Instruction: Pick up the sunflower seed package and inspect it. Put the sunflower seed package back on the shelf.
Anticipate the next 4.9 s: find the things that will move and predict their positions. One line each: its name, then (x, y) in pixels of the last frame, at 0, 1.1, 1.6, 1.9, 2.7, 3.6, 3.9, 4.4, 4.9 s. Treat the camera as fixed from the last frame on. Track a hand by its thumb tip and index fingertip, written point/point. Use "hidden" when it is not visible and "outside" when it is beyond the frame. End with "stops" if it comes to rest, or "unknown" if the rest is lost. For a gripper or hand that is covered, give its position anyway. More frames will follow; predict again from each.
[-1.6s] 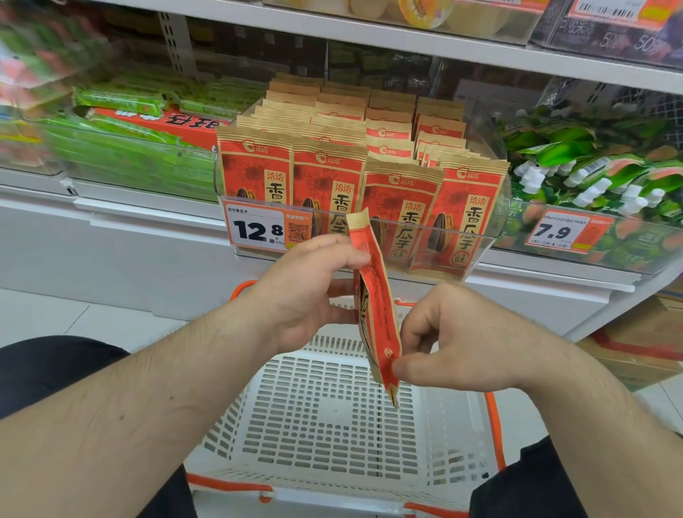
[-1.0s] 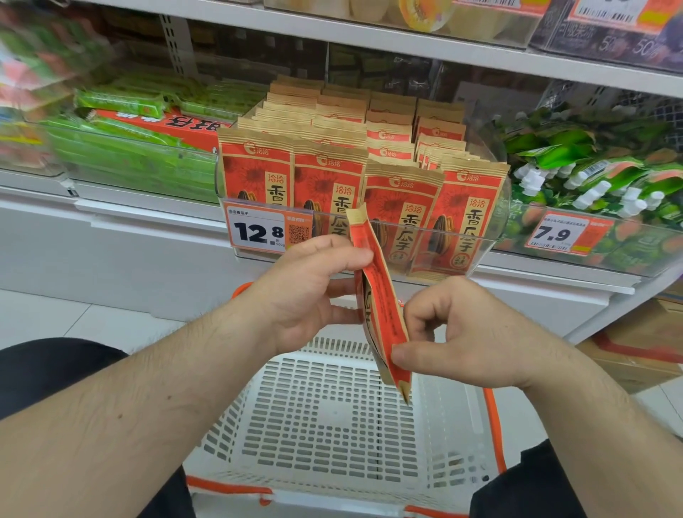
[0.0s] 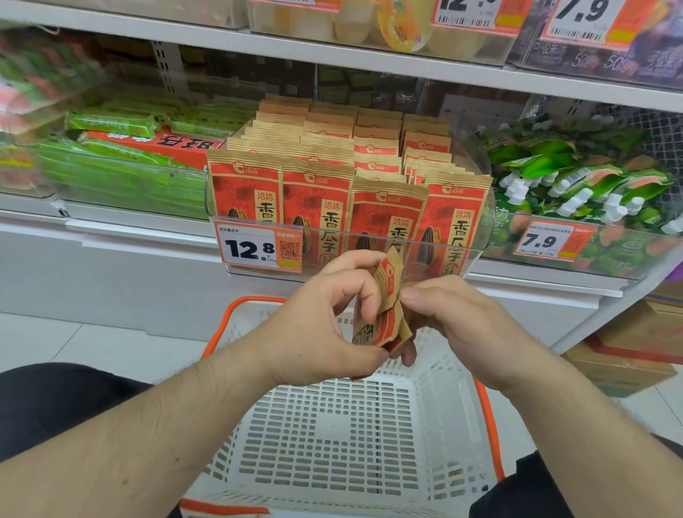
red and tan sunflower seed packet: (384, 312) (374, 301) (360, 279) (355, 270) (392, 269) (435, 75) (405, 132) (382, 167) (380, 183)
red and tan sunflower seed packet: (384, 224) (384, 224) (384, 224) (384, 224) (384, 224) (384, 224) (384, 224) (388, 208) (383, 201)
left hand: (385, 356)/(377, 324) (371, 316)/(354, 282) (368, 273)/(379, 269) (344, 252)/(377, 258) (369, 271)/(371, 268) (378, 183)/(376, 132) (378, 179)/(397, 147) (381, 198)/(388, 192) (379, 190)/(386, 183)
right hand: (395, 292)/(383, 336) (391, 309)/(395, 316) (385, 311)/(388, 294) (401, 334)/(386, 280) (383, 311)/(383, 269) (450, 88)/(445, 85) (411, 134)/(407, 129) (396, 151)/(403, 155) (383, 175)/(391, 172)

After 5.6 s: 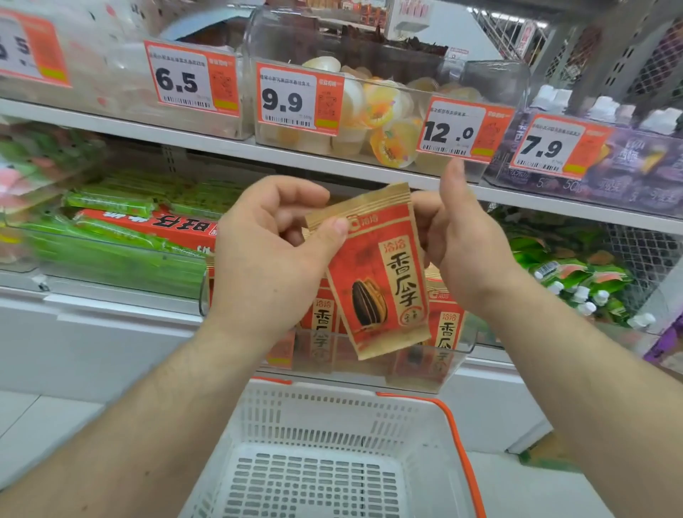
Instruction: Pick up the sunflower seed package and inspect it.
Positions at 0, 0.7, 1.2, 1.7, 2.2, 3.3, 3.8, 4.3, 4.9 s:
red and tan sunflower seed packet: (372, 296) (374, 314) stops
red and tan sunflower seed packet: (374, 272) (358, 410) (364, 406) (354, 402) (352, 405) (351, 395) (353, 421) (360, 420) (359, 414)
left hand: (346, 217)/(326, 198) (345, 332)/(347, 341) (351, 349)/(355, 356) (338, 339)/(337, 348) (333, 337)/(331, 337) (370, 350)/(319, 343) (376, 377)/(350, 377) (365, 378)/(360, 384) (361, 371)/(355, 376)
right hand: (428, 155)/(371, 233) (374, 317)/(357, 344) (375, 349)/(370, 378) (372, 386)/(371, 412) (371, 407)/(363, 422) (355, 475)/(338, 404) (364, 381)/(366, 422) (375, 378)/(375, 407) (364, 422)/(360, 395)

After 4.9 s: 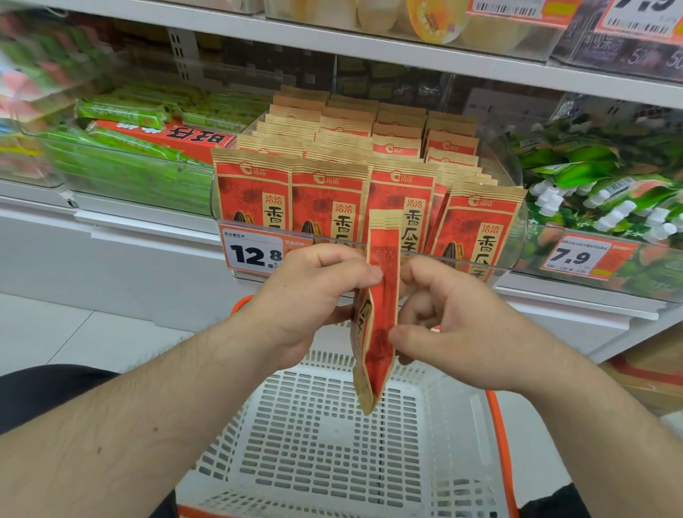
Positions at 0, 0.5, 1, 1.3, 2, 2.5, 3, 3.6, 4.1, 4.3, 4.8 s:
red and tan sunflower seed packet: (378, 312) (374, 300) (375, 298) (377, 298) (384, 276) (393, 304) (385, 296) (378, 282) (374, 279) (377, 281) (387, 308)
left hand: (383, 277)/(377, 282) (373, 266)/(370, 277) (373, 262)/(379, 271) (371, 263)/(378, 271) (382, 243)/(370, 252) (371, 273)/(369, 283) (359, 262)/(357, 275) (350, 249)/(351, 261) (346, 246)/(350, 257) (351, 247)/(356, 256) (409, 286)/(367, 284)
right hand: (384, 329)/(382, 300) (377, 355)/(369, 276) (386, 365)/(359, 228) (388, 368)/(361, 230) (348, 354)/(408, 213) (430, 246)/(407, 259) (408, 264)/(401, 296) (397, 319)/(384, 326) (395, 361)/(379, 325) (392, 353)/(378, 306) (370, 365)/(370, 312)

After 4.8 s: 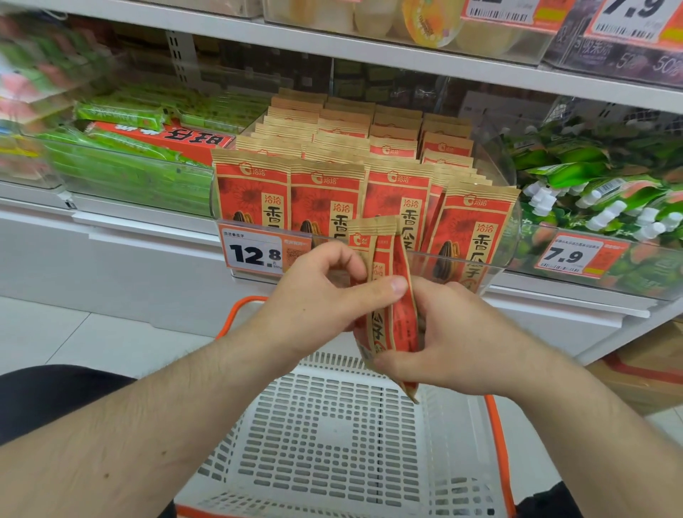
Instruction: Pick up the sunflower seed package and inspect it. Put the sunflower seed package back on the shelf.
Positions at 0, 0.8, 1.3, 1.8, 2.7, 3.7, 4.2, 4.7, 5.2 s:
red and tan sunflower seed packet: (384, 304) (386, 328) (376, 297) (378, 295) (404, 316) (365, 245) (362, 243) (404, 244) (454, 153)
left hand: (406, 282)/(365, 281) (394, 294)/(384, 298) (370, 261)/(362, 265) (369, 259)/(362, 262) (391, 343)/(384, 351) (355, 239)/(389, 240) (351, 244)/(395, 231) (365, 249)/(388, 246) (379, 177)/(380, 156)
right hand: (369, 361)/(368, 309) (400, 276)/(391, 300) (384, 381)/(403, 389) (398, 371)/(412, 377) (411, 264)/(401, 319) (393, 334)/(420, 284) (402, 340)/(421, 282) (396, 279)/(417, 232) (469, 149)/(468, 145)

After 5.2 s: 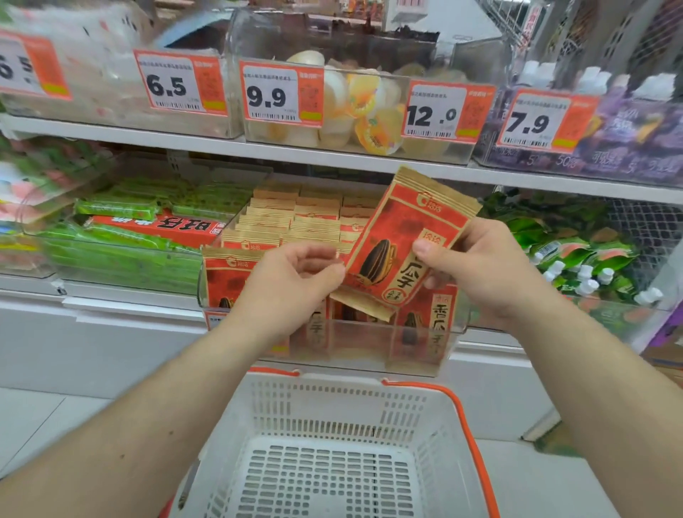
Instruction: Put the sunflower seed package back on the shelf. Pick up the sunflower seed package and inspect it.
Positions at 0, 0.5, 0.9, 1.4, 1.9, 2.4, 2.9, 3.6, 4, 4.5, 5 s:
red and tan sunflower seed packet: (403, 245) (388, 241) (363, 307) (367, 302) stops
red and tan sunflower seed packet: hidden hidden hidden hidden hidden (410, 212) (408, 212) (403, 234) (415, 224) (394, 146) (376, 269)
left hand: (343, 267)/(343, 250) (303, 259)/(319, 249) (314, 262)/(334, 246) (377, 271)/(375, 241) (419, 226)/(395, 212) (405, 225)/(389, 196) (448, 244)/(419, 232) (426, 306)/(421, 256) (455, 279)/(426, 249) (405, 118)/(409, 107) (358, 193)/(382, 201)
right hand: (413, 244)/(411, 241) (396, 243)/(393, 238) (376, 268)/(374, 256) (389, 250)/(384, 239) (428, 220)/(420, 210) (420, 221)/(409, 213) (428, 208)/(420, 227) (408, 224)/(422, 245) (444, 218)/(429, 214) (448, 119)/(431, 117) (399, 196)/(399, 214)

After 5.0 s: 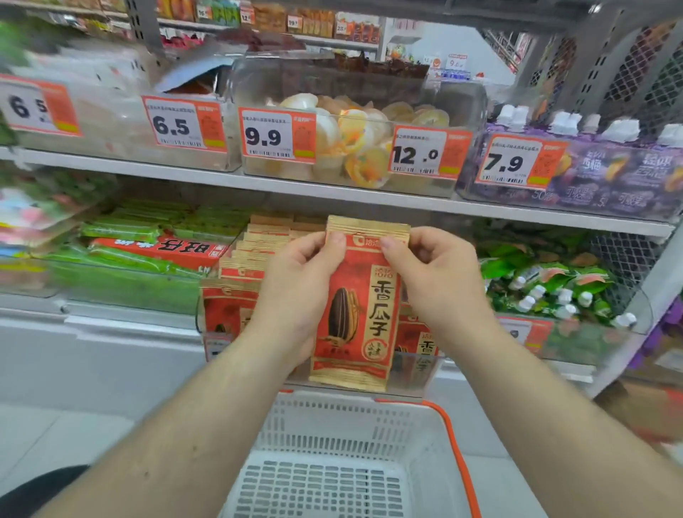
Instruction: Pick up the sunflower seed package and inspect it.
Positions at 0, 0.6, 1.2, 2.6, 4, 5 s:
red and tan sunflower seed packet: (360, 304) (343, 419) (330, 418) (320, 419) (342, 448) (339, 437)
left hand: (343, 236)/(364, 243) (322, 350)/(342, 347) (309, 355)/(325, 352) (309, 360)/(290, 361) (334, 397)/(341, 402) (322, 392)/(334, 383)
right hand: (381, 237)/(381, 254) (364, 342)/(362, 367) (349, 389)/(348, 415) (352, 479)/(331, 413) (349, 428)/(329, 407) (356, 499)/(316, 385)

